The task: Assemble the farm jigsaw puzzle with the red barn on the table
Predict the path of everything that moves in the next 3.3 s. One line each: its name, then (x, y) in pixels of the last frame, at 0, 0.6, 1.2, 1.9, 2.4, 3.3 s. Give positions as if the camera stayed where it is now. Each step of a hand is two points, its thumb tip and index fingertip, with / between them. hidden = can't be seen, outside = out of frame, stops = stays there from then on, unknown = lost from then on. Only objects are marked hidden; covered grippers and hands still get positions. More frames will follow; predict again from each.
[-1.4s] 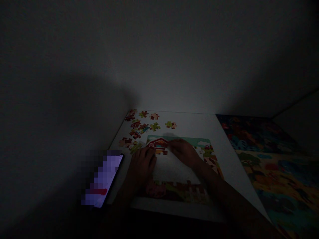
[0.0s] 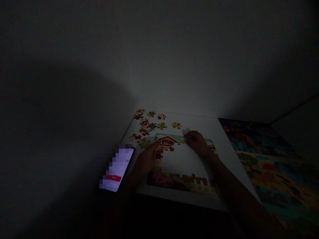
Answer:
left hand: (153, 152)/(161, 143) (154, 162)/(159, 153) (153, 164)/(157, 153) (154, 165)/(158, 153) unknown
right hand: (187, 138)/(184, 136) (187, 135)/(184, 134) (163, 121)/(161, 119) (157, 119)/(155, 119) (140, 116)/(141, 116) (144, 125)/(144, 124)

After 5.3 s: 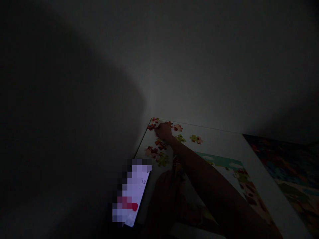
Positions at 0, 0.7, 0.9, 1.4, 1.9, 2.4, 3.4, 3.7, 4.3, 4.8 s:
red and orange barn puzzle piece with blue bird: (152, 127) (153, 127) (154, 127) (161, 125) (178, 133) (191, 148) (194, 162) (190, 171) stops
left hand: (183, 193)/(180, 181) (183, 192)/(181, 181) (182, 192)/(180, 179) (173, 190)/(181, 175) (176, 187)/(182, 177) (176, 187)/(181, 176) (179, 185)/(182, 176) stops
right hand: (156, 129)/(158, 129) (155, 129)/(157, 127) (154, 129)/(157, 128) (164, 127)/(166, 126) (182, 137)/(185, 134) (197, 151)/(199, 147) (200, 165)/(196, 159) (196, 170)/(192, 169) (195, 174)/(189, 174) (196, 174)/(187, 171)

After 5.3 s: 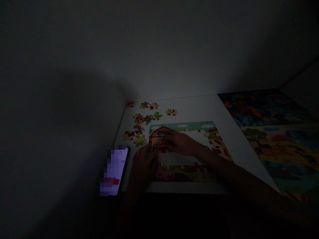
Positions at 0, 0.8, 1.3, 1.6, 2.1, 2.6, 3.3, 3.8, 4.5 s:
right hand: (165, 144)/(160, 145) (167, 142)/(164, 143) (166, 144)/(162, 145) (164, 145)/(160, 145) (176, 112)/(174, 111) (172, 114)/(173, 107) (173, 114)/(173, 110) (150, 116)/(150, 114) (134, 123)/(140, 118)

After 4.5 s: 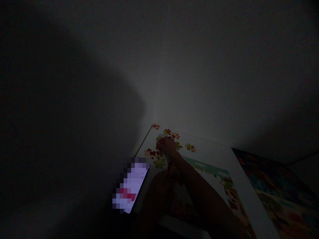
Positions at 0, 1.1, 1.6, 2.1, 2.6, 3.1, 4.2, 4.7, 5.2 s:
red barn roof puzzle piece with white window: (160, 142) (160, 139) (161, 138) (166, 140) (176, 147) (185, 158) (196, 164) (197, 165) (201, 164)
right hand: (158, 143)/(163, 141) (160, 144)/(161, 138) (160, 144)/(160, 135) (165, 145)/(165, 136) (177, 153)/(176, 144) (187, 164)/(184, 153) (198, 162)/(201, 160) (200, 164)/(201, 159) (204, 164)/(205, 159)

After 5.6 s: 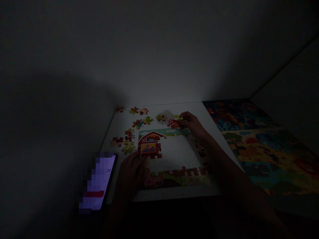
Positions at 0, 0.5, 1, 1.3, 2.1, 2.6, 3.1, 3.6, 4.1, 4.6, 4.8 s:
red barn roof puzzle piece with white window: (173, 123) (170, 124) (169, 125) (168, 126) (168, 128) (168, 128) (164, 139) stops
left hand: (143, 163)/(146, 157) (142, 163)/(146, 157) (143, 163)/(146, 156) (143, 163)/(145, 157) (142, 163)/(145, 156) (142, 164)/(146, 156) (142, 164)/(146, 157) (142, 164)/(146, 156) (146, 159)/(149, 151) (157, 147)/(160, 141) (157, 147)/(161, 141)
right hand: (176, 120)/(181, 119) (174, 123)/(179, 121) (173, 126)/(178, 122) (173, 127)/(177, 123) (173, 129)/(172, 123) (172, 130)/(171, 124) (170, 139)/(167, 135) (167, 138)/(168, 135) (168, 147)/(165, 136) stops

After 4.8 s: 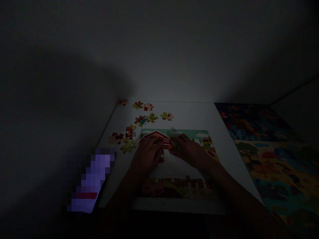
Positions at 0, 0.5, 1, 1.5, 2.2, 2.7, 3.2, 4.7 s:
red barn roof puzzle piece with white window: (168, 141) (169, 141) (168, 146) (161, 144) hidden hidden hidden (172, 142)
barn puzzle piece with white cow: (131, 131) (131, 131) (131, 131) (131, 131) (131, 131) (131, 131) (132, 130) (178, 144)
left hand: (160, 149)/(164, 143) (159, 149)/(164, 144) (160, 151)/(164, 146) (157, 155)/(161, 145) (140, 180)/(144, 167) (139, 179)/(143, 169) (139, 180)/(143, 169) (140, 177)/(143, 166)
right hand: (171, 151)/(169, 140) (171, 149)/(168, 142) (173, 147)/(169, 143) (161, 140)/(160, 139) (133, 137)/(132, 128) (133, 137)/(136, 127) (131, 135)/(136, 126) (180, 141)/(179, 135)

